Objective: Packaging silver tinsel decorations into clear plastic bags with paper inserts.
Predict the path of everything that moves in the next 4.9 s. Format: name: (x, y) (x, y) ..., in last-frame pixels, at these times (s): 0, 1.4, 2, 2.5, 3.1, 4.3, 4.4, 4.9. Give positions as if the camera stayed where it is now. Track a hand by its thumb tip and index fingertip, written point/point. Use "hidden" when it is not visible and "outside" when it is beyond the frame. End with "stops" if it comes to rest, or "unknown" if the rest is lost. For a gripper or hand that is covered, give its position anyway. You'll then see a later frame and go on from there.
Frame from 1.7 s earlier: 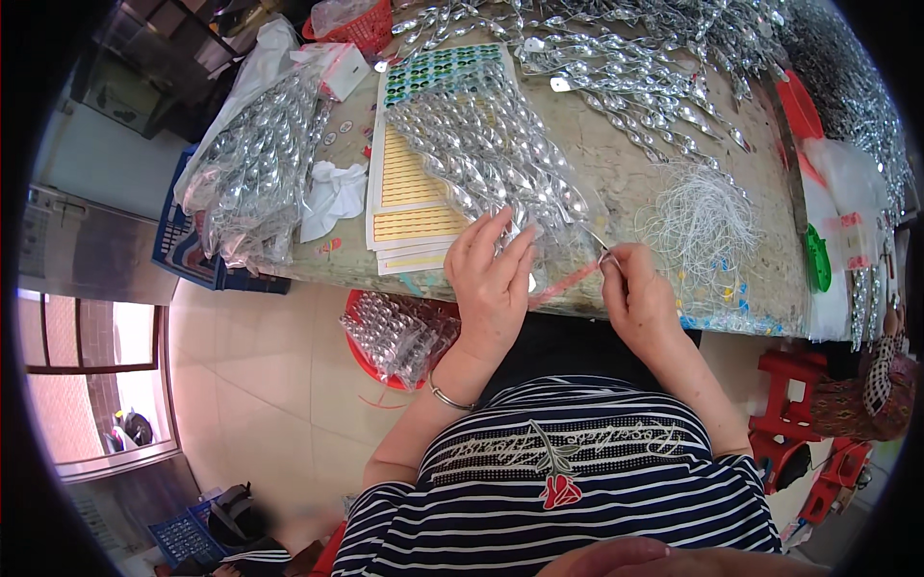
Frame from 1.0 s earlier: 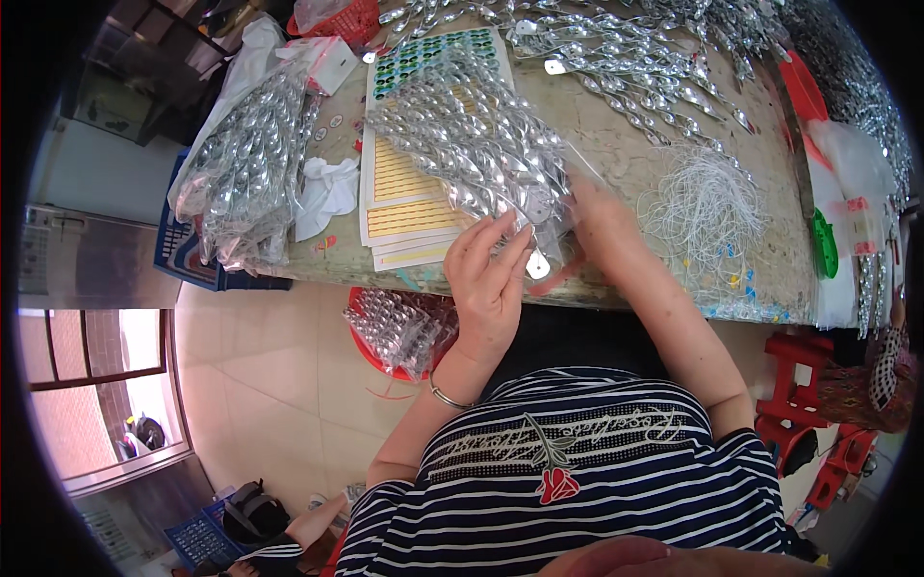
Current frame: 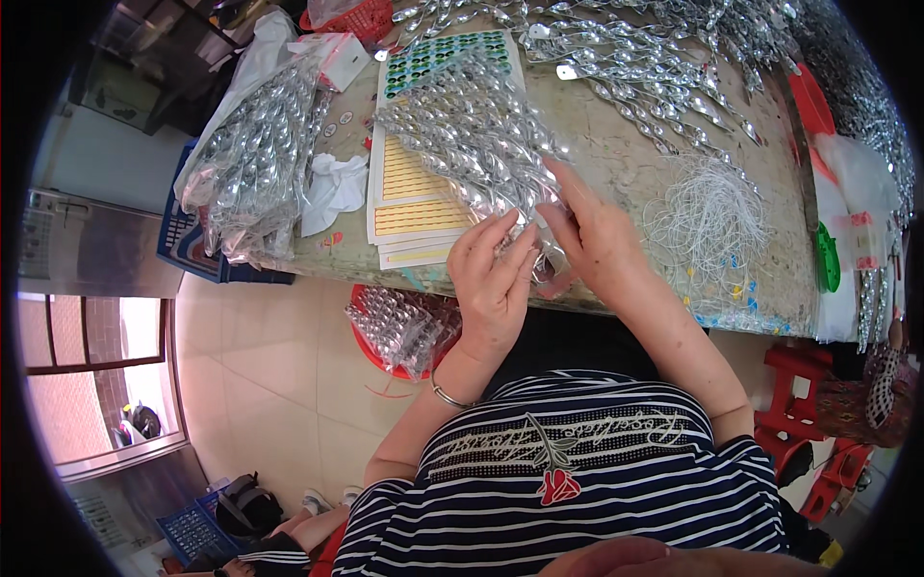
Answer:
clear plastic bag of silver spiral decorations: (482, 153) (485, 161) (484, 163) (493, 179) (495, 176) (490, 177) (496, 174) (489, 172)
left hand: (532, 256)/(534, 229) (516, 262)/(515, 237) (516, 260)/(518, 235) (493, 253)/(483, 237) (490, 261)/(484, 253) (465, 265)/(454, 252) (479, 268)/(456, 252) (575, 265)/(580, 249)
right hand: (549, 210)/(548, 167) (537, 225)/(524, 185) (541, 234)/(527, 197) (562, 294)/(555, 282) (531, 262)/(518, 241) (600, 259)/(599, 223) (597, 245)/(607, 201) (592, 215)/(595, 191)

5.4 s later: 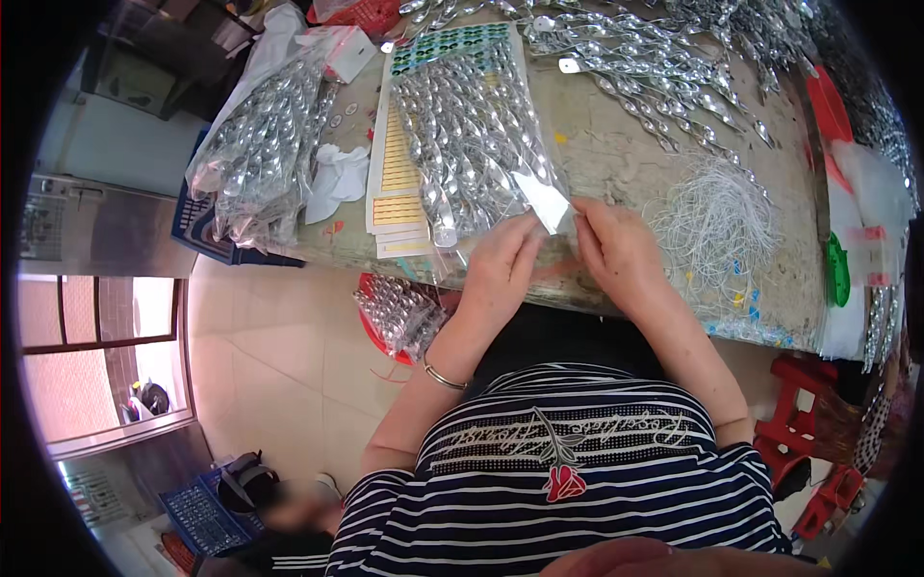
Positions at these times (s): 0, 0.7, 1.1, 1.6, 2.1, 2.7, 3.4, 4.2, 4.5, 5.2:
left hand: (533, 238)/(538, 219) (511, 238)/(508, 223) (521, 227)/(496, 207) (492, 223)/(485, 202) (494, 240)/(482, 205) (497, 215)/(493, 184) (482, 255)/(481, 232) (429, 261)/(403, 233) (435, 260)/(410, 229) (432, 246)/(404, 209)
right hand: (580, 222)/(575, 205) (570, 235)/(572, 203) (574, 232)/(572, 208) (583, 229)/(576, 207) (573, 235)/(567, 212) (579, 235)/(569, 221) (550, 230)/(561, 169) (539, 192)/(528, 144) (541, 191)/(521, 153) (544, 236)/(538, 205)

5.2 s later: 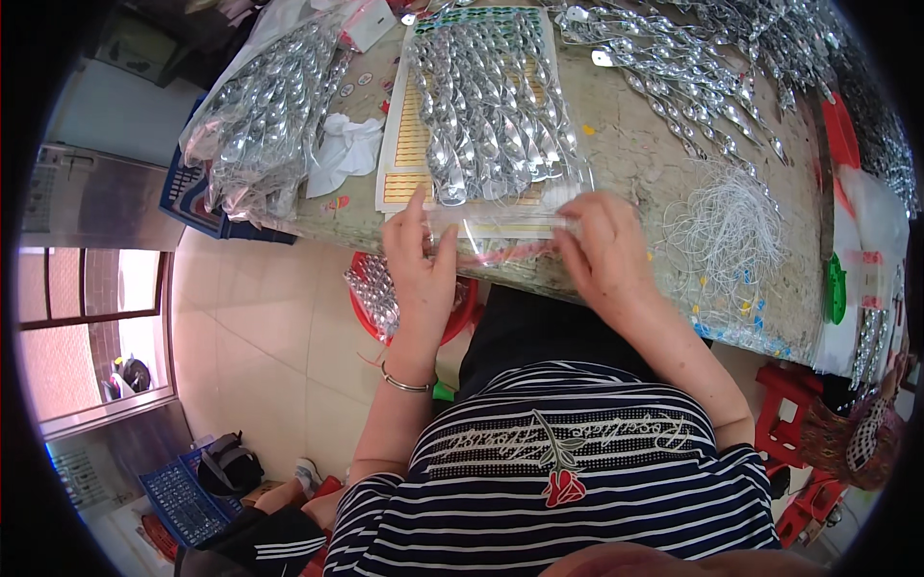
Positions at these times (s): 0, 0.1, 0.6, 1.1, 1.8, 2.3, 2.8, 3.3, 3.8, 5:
left hand: (448, 231)/(422, 189) (448, 230)/(429, 189) (447, 233)/(420, 201) (451, 237)/(444, 213) (443, 235)/(449, 219) (441, 235)/(448, 224) (458, 243)/(450, 224) (457, 246)/(439, 217) (455, 242)/(431, 210) (446, 242)/(429, 211)
right hand: (572, 231)/(571, 199) (546, 261)/(538, 237) (490, 242)/(465, 209) (481, 227)/(452, 182) (488, 215)/(464, 168) (461, 194)/(442, 147) (457, 198)/(436, 152) (455, 194)/(441, 143) (461, 196)/(438, 144) (465, 188)/(453, 128)

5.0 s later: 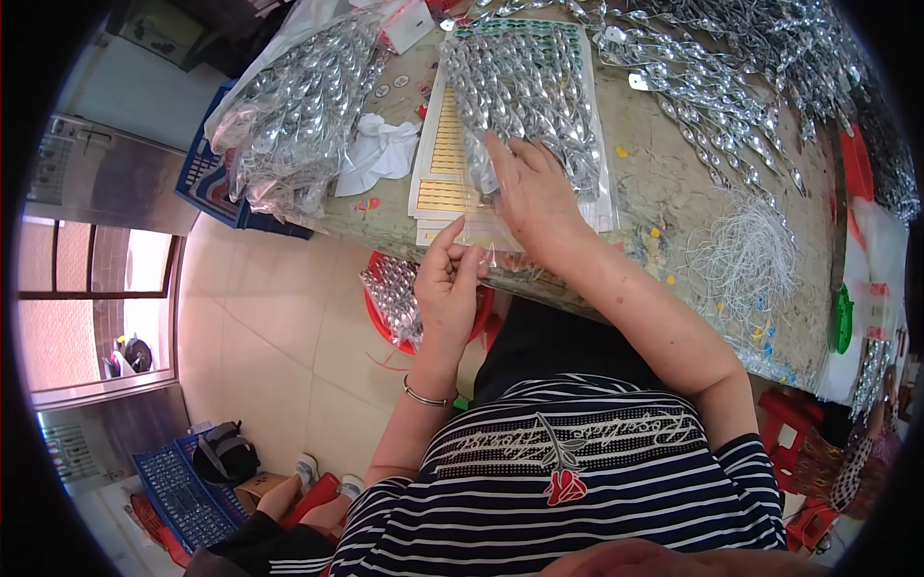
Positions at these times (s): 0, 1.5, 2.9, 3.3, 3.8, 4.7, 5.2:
right hand: (498, 201)/(492, 140) (486, 195)/(474, 161) (489, 164)/(490, 156) (489, 163)/(494, 160) (497, 165)/(492, 150) (492, 154)/(492, 149) (491, 141)/(493, 121)

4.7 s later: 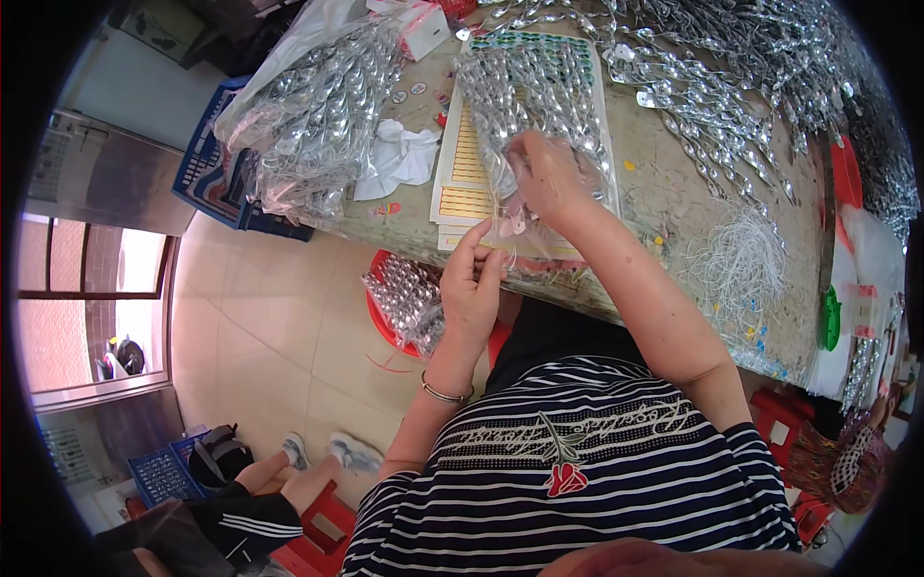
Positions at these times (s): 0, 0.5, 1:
right hand: (512, 164)/(512, 159) (512, 151)/(514, 132) (514, 190)/(512, 156)

